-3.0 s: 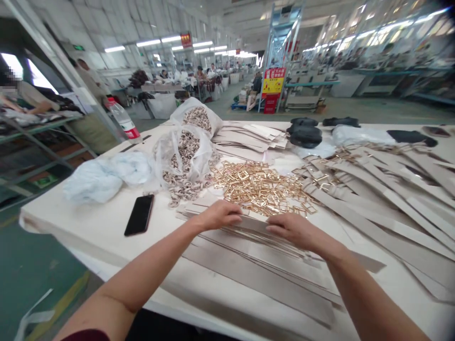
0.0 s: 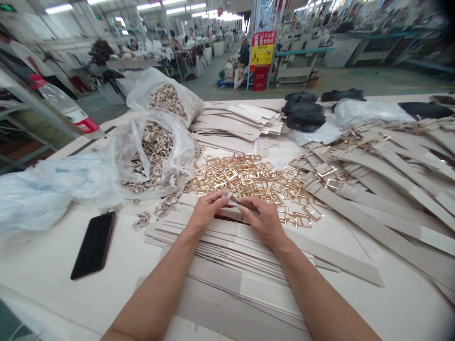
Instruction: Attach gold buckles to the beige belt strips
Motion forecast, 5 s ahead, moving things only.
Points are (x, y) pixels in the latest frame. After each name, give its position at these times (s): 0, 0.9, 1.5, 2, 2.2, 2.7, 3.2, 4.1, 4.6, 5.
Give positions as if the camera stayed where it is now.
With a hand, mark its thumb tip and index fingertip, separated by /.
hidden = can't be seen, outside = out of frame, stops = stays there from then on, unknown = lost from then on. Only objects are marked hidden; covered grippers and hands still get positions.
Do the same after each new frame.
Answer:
beige belt strip: (295, 241) (304, 248) (313, 254) (306, 246) (306, 245) (307, 243) (310, 243) (310, 248) (300, 243) (301, 246)
gold buckle: hidden (214, 179) (224, 180) (225, 181) (226, 182) (238, 188) (243, 190) (237, 193) (231, 192) (246, 204)
small beige keeper loop: (227, 196) hidden hidden (251, 212) (261, 205) (263, 208) (264, 205) (257, 205) hidden hidden
left hand: (228, 198)/(230, 192) (220, 186)/(222, 182) (226, 180)/(226, 177) (225, 181)/(224, 179) (227, 184)/(226, 182) (234, 193)/(238, 188) (235, 194)/(241, 192) (237, 194)/(236, 188) (228, 192)/(229, 189) (242, 204)/(240, 204)
right hand: (241, 209)/(238, 202) (259, 193)/(254, 196) (254, 193)/(251, 203) (245, 199)/(245, 208) (257, 192)/(252, 200) (260, 193)/(254, 199) (263, 191)/(255, 197) (256, 191)/(250, 195) (248, 201)/(245, 204) (251, 198)/(247, 207)

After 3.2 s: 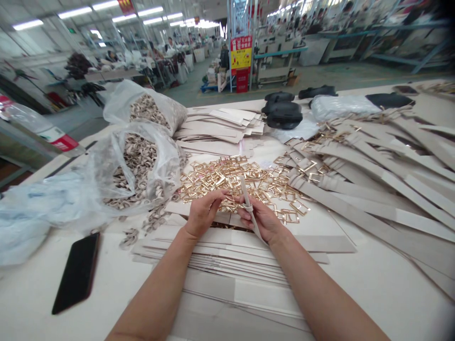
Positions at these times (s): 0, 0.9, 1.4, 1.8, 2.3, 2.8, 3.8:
beige belt strip: (294, 242) (295, 247) (286, 243) (286, 247) (292, 250) (288, 245) (275, 241)
gold buckle: (227, 196) (223, 199) (217, 199) (232, 210) (231, 209) (230, 205) (223, 207)
left hand: (220, 201)/(225, 198) (222, 200)/(222, 194) (214, 200)/(215, 196) (227, 210)/(226, 210) (226, 206)/(224, 205) (225, 203)/(228, 206) (228, 201)/(221, 204)
right hand: (246, 196)/(240, 201) (240, 196)/(236, 200) (234, 206)/(232, 209) (236, 203)/(234, 212) (231, 208)/(234, 213) (233, 206)/(242, 213) (222, 219)/(221, 210)

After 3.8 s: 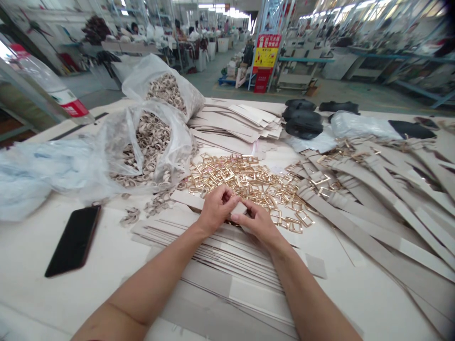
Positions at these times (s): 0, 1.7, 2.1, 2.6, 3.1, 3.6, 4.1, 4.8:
beige belt strip: (284, 246) hidden (242, 221) (285, 231) (287, 234) (279, 221) (280, 223) (283, 225)
gold buckle: (234, 204) hidden (219, 197) (223, 196) (223, 194) (222, 190) (224, 194) (227, 200)
small beige keeper loop: hidden (175, 190) (213, 177) (249, 189) (249, 195) (238, 200) stops
right hand: (232, 215)/(231, 206) (181, 190)/(180, 192) (208, 182)/(212, 183) (242, 194)/(244, 195) (245, 197)/(248, 201) (235, 202)/(238, 208) (237, 202)/(240, 203) (240, 202)/(243, 192)

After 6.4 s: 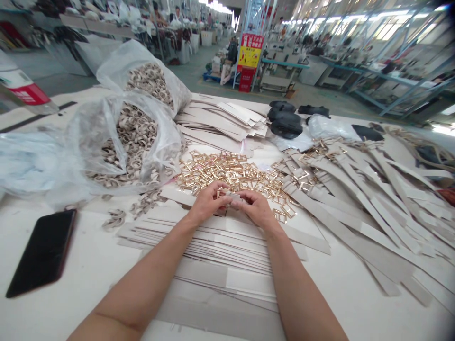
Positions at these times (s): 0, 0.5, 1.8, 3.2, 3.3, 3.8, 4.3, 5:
gold buckle: (223, 194) (223, 197) (222, 198) (223, 198) (223, 199) (224, 199) (224, 198) (224, 206)
small beige keeper loop: (235, 199) (232, 199) (230, 199) (232, 201) (232, 203) (235, 203) (233, 202) (229, 206)
left hand: (231, 199)/(229, 190) (228, 196)/(223, 197) (227, 190)/(221, 201) (231, 200)/(226, 205) (231, 201)/(226, 206) (234, 198)/(228, 205) (234, 198)/(229, 205) (235, 215)/(238, 201)
right hand: (233, 203)/(233, 198) (236, 203)/(238, 203) (236, 203)/(237, 201) (234, 202)/(236, 205) (235, 203)/(236, 206) (237, 208)/(237, 204) (235, 202)/(238, 206) (236, 206)/(239, 207)

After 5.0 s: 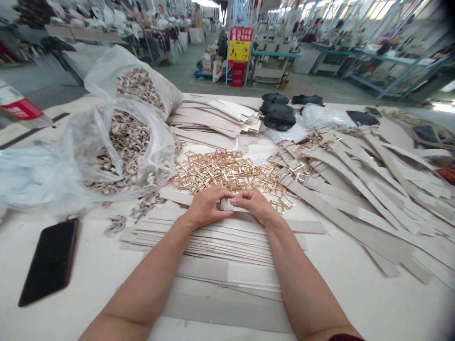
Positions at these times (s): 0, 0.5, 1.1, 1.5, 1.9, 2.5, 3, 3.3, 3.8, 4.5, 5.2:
beige belt strip: (282, 223) (276, 219) (303, 207) hidden hidden hidden hidden hidden hidden hidden hidden
beige belt strip: (235, 215) (235, 215) (224, 210) (247, 200) (249, 223) (274, 238) (271, 236) (277, 239) (276, 233) (277, 230) (270, 229)
small beige keeper loop: hidden hidden hidden hidden hidden hidden hidden hidden (144, 212) (206, 193) (199, 194)
left hand: (231, 211)/(233, 198) (231, 216)/(231, 196) (218, 210)/(222, 204) (213, 197)/(218, 198) (210, 190)/(216, 179) (220, 204)/(227, 194) (217, 192)/(216, 194) (189, 187)/(191, 184) (144, 217)/(146, 221) (205, 194)/(206, 193) (201, 194)/(201, 190)
right hand: (232, 202)/(235, 204) (237, 205)/(244, 208) (252, 192)/(251, 185) (255, 205)/(256, 203) (218, 202)/(225, 202) (220, 200)/(224, 209) (214, 203)/(216, 200) (219, 200)/(221, 203) (213, 205)/(217, 210) (219, 197)/(226, 208) (213, 203)/(219, 212)

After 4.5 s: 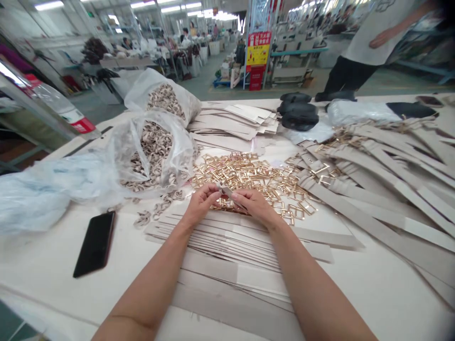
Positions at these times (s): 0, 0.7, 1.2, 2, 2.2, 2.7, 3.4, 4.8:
beige belt strip: (293, 233) (285, 231) (286, 231) (284, 236) (285, 237) (284, 231) (301, 213) (302, 223)
left hand: (219, 193)/(219, 192) (215, 193)/(216, 189) (215, 193)/(220, 187) (216, 193)/(217, 187) (219, 195)/(218, 189) (220, 194)/(220, 194) (221, 175)/(225, 173) (227, 168)/(225, 167)
right hand: (232, 196)/(239, 207) (226, 201)/(232, 211) (226, 200)/(234, 210) (226, 195)/(227, 193) (227, 195)/(228, 193) (216, 208)/(219, 188) (275, 171)/(272, 176) (253, 183)/(254, 191)

